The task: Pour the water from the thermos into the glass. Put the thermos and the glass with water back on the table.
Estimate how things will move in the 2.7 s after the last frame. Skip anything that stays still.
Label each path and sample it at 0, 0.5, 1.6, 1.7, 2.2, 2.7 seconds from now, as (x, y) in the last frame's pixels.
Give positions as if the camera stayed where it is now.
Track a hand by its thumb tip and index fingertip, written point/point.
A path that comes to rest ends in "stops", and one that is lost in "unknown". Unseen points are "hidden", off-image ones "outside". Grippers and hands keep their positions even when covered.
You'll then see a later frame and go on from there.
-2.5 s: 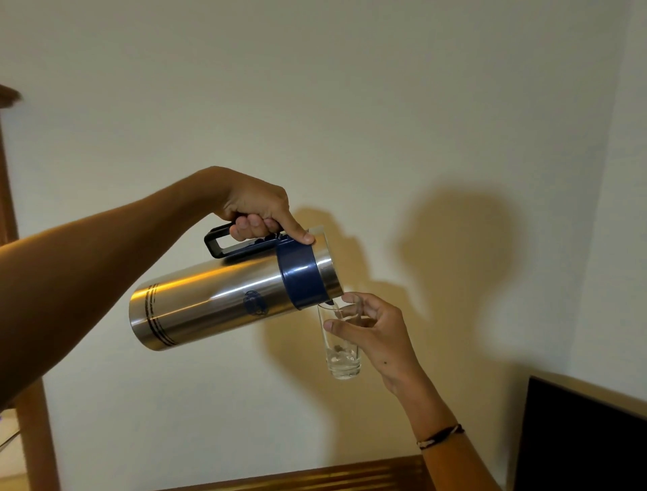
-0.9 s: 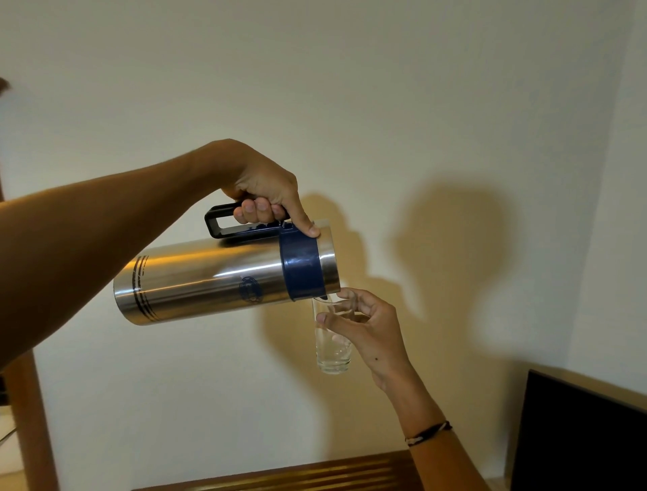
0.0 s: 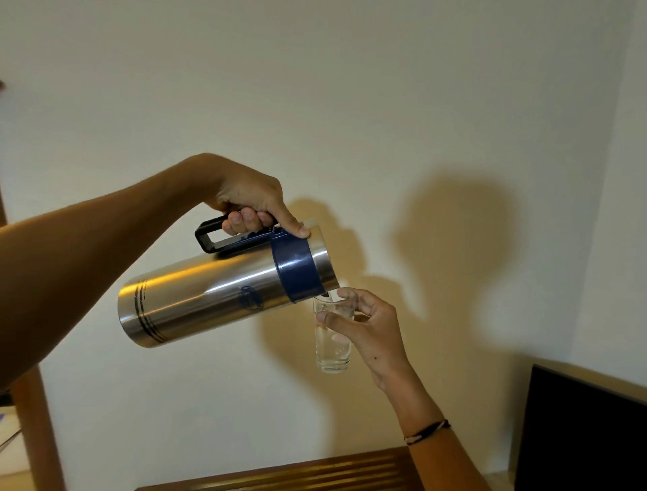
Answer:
steel thermos with blue band and handle: (227, 289) (254, 330) (258, 444) (258, 465) outside outside
small clear drinking glass: (333, 333) (336, 313) (334, 428) (335, 454) outside outside
left hand: (303, 236)/(259, 215) (251, 256)/(206, 274) (213, 389)/(218, 434) (214, 415)/(219, 467) outside outside
right hand: (319, 318)/(334, 294) (323, 297)/(339, 278) (326, 428)/(341, 396) (328, 470)/(342, 433) outside outside

